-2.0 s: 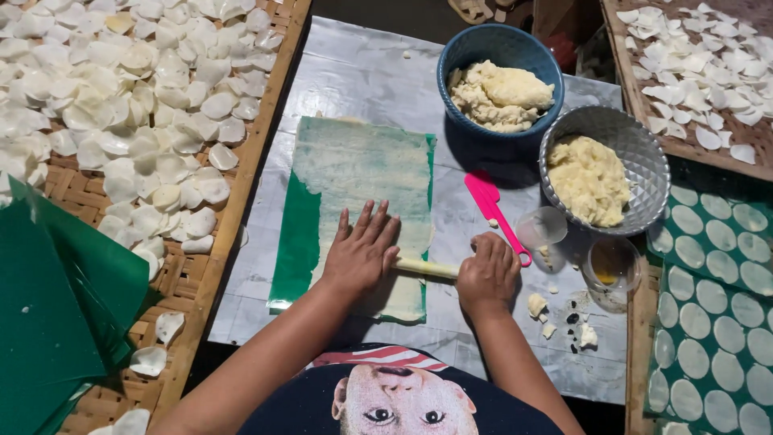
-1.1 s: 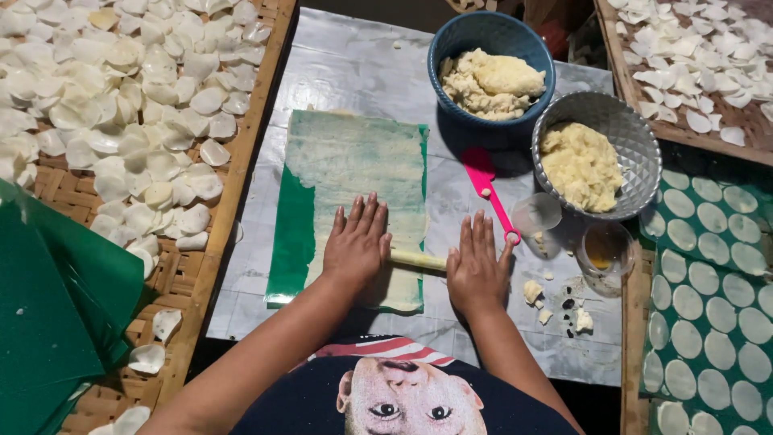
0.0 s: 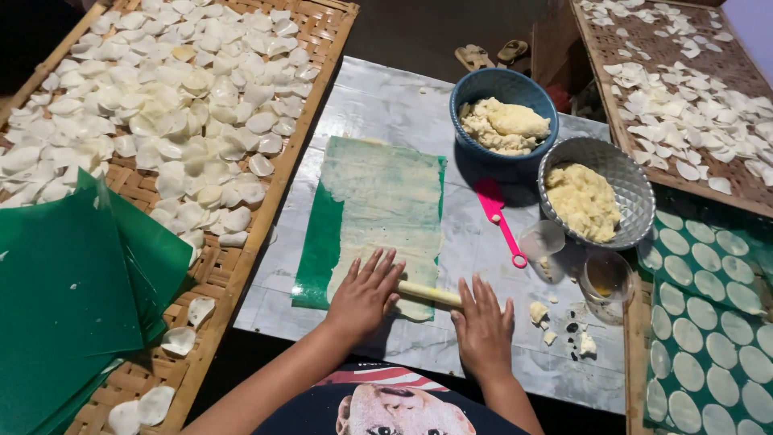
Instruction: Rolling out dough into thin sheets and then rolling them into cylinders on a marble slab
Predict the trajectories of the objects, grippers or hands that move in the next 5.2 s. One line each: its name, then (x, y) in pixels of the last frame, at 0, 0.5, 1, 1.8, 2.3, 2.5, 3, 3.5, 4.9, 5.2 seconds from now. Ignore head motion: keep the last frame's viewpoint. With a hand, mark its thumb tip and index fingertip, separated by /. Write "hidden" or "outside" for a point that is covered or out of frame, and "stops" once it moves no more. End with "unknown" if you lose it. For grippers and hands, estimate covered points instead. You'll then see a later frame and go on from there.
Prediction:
pale yellow rolling pin: (428, 294) (399, 290) (382, 261) (387, 250) (388, 259) (393, 262) (395, 237) (392, 216) (391, 208) (393, 202)
left hand: (397, 295)/(400, 260) (354, 292)/(367, 272) (357, 239)/(348, 216) (361, 211)/(351, 184) (361, 227)/(346, 201) (361, 232)/(346, 197) (365, 218)/(359, 191) (368, 172)/(357, 148) (374, 173)/(367, 150) (378, 160)/(367, 138)
right hand: (454, 314)/(462, 282) (440, 314)/(428, 284) (413, 258)/(423, 230) (416, 227)/(429, 202) (414, 251)/(426, 224) (393, 289)/(407, 253) (397, 235)/(413, 206) (400, 189)/(413, 167) (397, 179)/(411, 156) (399, 167)/(415, 146)

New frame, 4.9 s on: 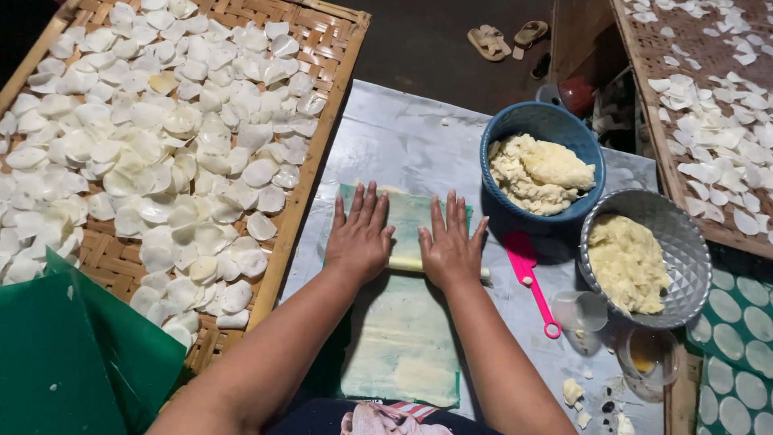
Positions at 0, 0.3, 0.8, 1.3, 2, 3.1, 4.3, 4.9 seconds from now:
pale yellow rolling pin: (413, 263) (414, 255) (417, 295) (416, 319) (444, 257) (493, 273) (504, 312) (504, 312)
left hand: (394, 227)/(384, 195) (398, 209)/(384, 178) (391, 295)/(388, 258) (368, 325)/(381, 299) (420, 240)/(413, 208) (394, 296)/(387, 254) (339, 337)/(320, 293) (337, 336)/(318, 290)
right hand: (420, 228)/(435, 199) (421, 212)/(439, 184) (421, 298)/(432, 263) (444, 341)/(431, 315) (450, 258)/(475, 233) (510, 300)/(514, 290) (515, 185)/(520, 179) (512, 194)/(514, 177)

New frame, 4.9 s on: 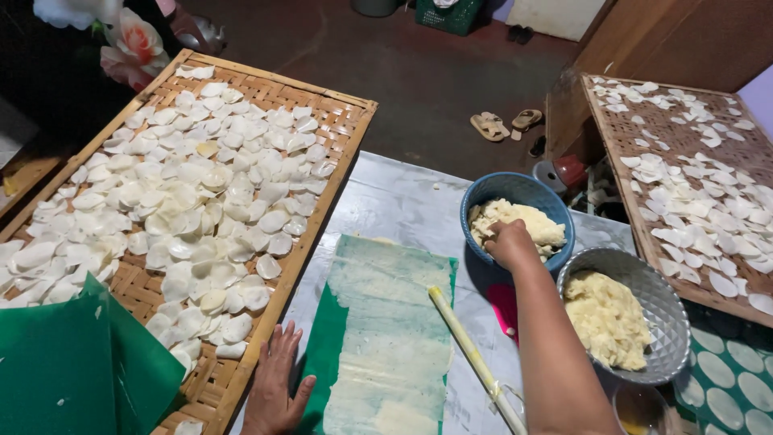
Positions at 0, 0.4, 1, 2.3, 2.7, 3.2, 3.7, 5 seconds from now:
pale yellow rolling pin: (478, 360) (478, 360) (478, 360) (478, 360) (478, 360) (478, 360) (478, 360) (481, 330)
small piece of dough: hidden (497, 230) (498, 230) (428, 305) (404, 326) (375, 354) (344, 382) (314, 364)
left hand: (314, 376)/(300, 331) (314, 376)/(301, 331) (317, 375)/(306, 332) (296, 351)/(298, 316) (332, 339)/(334, 299) (357, 358)/(361, 308) (278, 351)/(280, 332) (317, 315)/(305, 303)
right hand: (490, 247)/(492, 232) (497, 235)/(498, 230) (492, 233)/(499, 232) (429, 318)/(423, 299) (390, 339)/(375, 303) (370, 363)/(362, 322) (340, 389)/(344, 371) (477, 342)/(487, 325)

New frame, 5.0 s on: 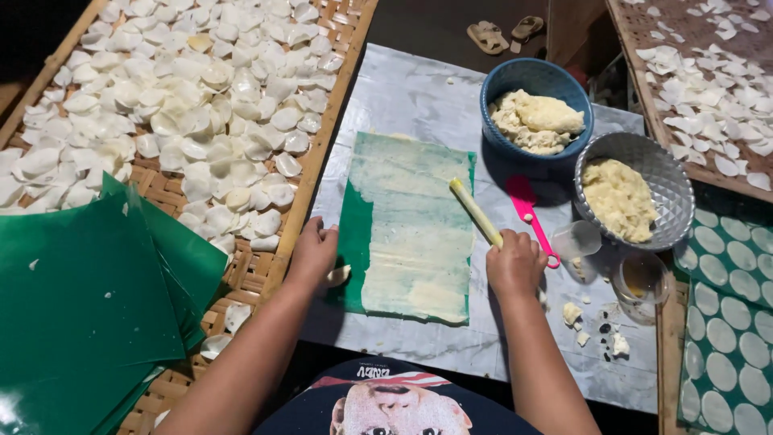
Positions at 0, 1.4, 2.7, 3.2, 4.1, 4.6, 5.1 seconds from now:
pale yellow rolling pin: (496, 239) (533, 192) (517, 263) (523, 263) (528, 259) (516, 275) (492, 288)
green plastic sheet coated with thin dough: (406, 226) (445, 236) (447, 247) (447, 247) (450, 241) (437, 234) (437, 234)
small piece of dough: (338, 275) (373, 295) (382, 300) (388, 298) (388, 295) (383, 286) (377, 274)
left hand: (340, 230)/(324, 221) (380, 242)/(384, 229) (365, 276)/(371, 265) (384, 295)/(385, 282) (394, 236)/(399, 231) (386, 261)/(373, 244) (383, 277)/(370, 274)
right hand: (494, 249)/(503, 234) (516, 214)/(525, 213) (507, 271)/(519, 259) (509, 272)/(516, 274) (518, 270)/(529, 263) (507, 285)/(513, 279) (484, 299)/(490, 296)

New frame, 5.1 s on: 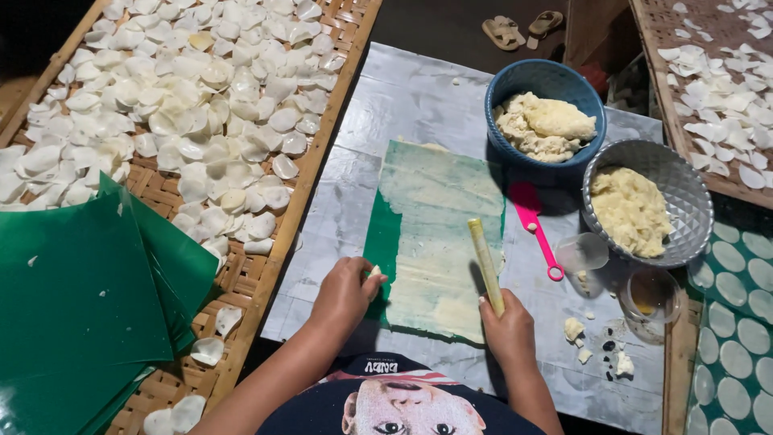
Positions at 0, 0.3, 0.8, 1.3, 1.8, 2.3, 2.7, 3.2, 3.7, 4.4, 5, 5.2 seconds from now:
pale yellow rolling pin: (494, 294) (495, 292) (421, 290) (422, 297) (424, 296) (424, 318) (426, 327) (427, 301) (430, 274) (423, 289) (428, 270) (427, 268)
small piece of dough: (376, 275) (382, 285) (374, 278) (382, 285) (388, 282) (387, 290) (384, 294) (393, 297) (393, 289) (393, 297) (394, 290) (391, 288)
left hand: (381, 279)/(368, 274) (391, 280)/(375, 273) (373, 239)/(359, 209) (373, 261)/(361, 226) (375, 251)/(366, 219) (369, 307)/(363, 269) (356, 317)/(368, 302) (388, 273)/(382, 244) (398, 228)/(389, 199) (389, 269)/(381, 236) (390, 246)/(381, 216) (391, 240)/(382, 211)
right hand: (484, 305)/(491, 302) (488, 300)/(497, 284) (400, 294)/(398, 271) (427, 278)/(444, 251) (430, 276)/(448, 245) (428, 329)/(440, 291) (441, 344)/(429, 317) (430, 302)/(442, 272) (437, 254)/(448, 223) (427, 285)/(447, 253) (439, 262)/(454, 239) (439, 257)/(454, 233)

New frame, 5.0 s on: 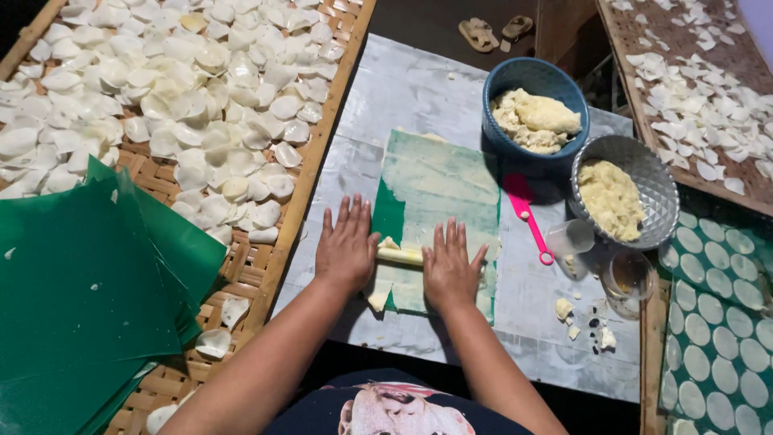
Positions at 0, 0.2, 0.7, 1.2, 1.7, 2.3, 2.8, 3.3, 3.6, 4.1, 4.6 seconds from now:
pale yellow rolling pin: (415, 257) (414, 255) (415, 260) (413, 242) (416, 257) (408, 274) (414, 301) (459, 280) (470, 259) (435, 249) (401, 265)
left hand: (379, 234)/(368, 203) (379, 227)/(368, 198) (382, 236)/(368, 204) (384, 196)/(366, 170) (393, 224)/(360, 181) (368, 212)/(365, 194) (379, 235)/(373, 227) (375, 244)/(380, 232) (401, 265)/(394, 247) (383, 276)/(379, 262) (338, 258)/(340, 249)
right hand: (426, 248)/(440, 226) (426, 244)/(439, 220) (423, 246)/(443, 221) (424, 210)/(448, 186) (428, 248)/(436, 216) (407, 301)/(404, 280) (405, 306)/(404, 287) (471, 310)/(461, 296) (468, 277)/(458, 266) (479, 244)/(482, 231) (434, 275)/(435, 266)

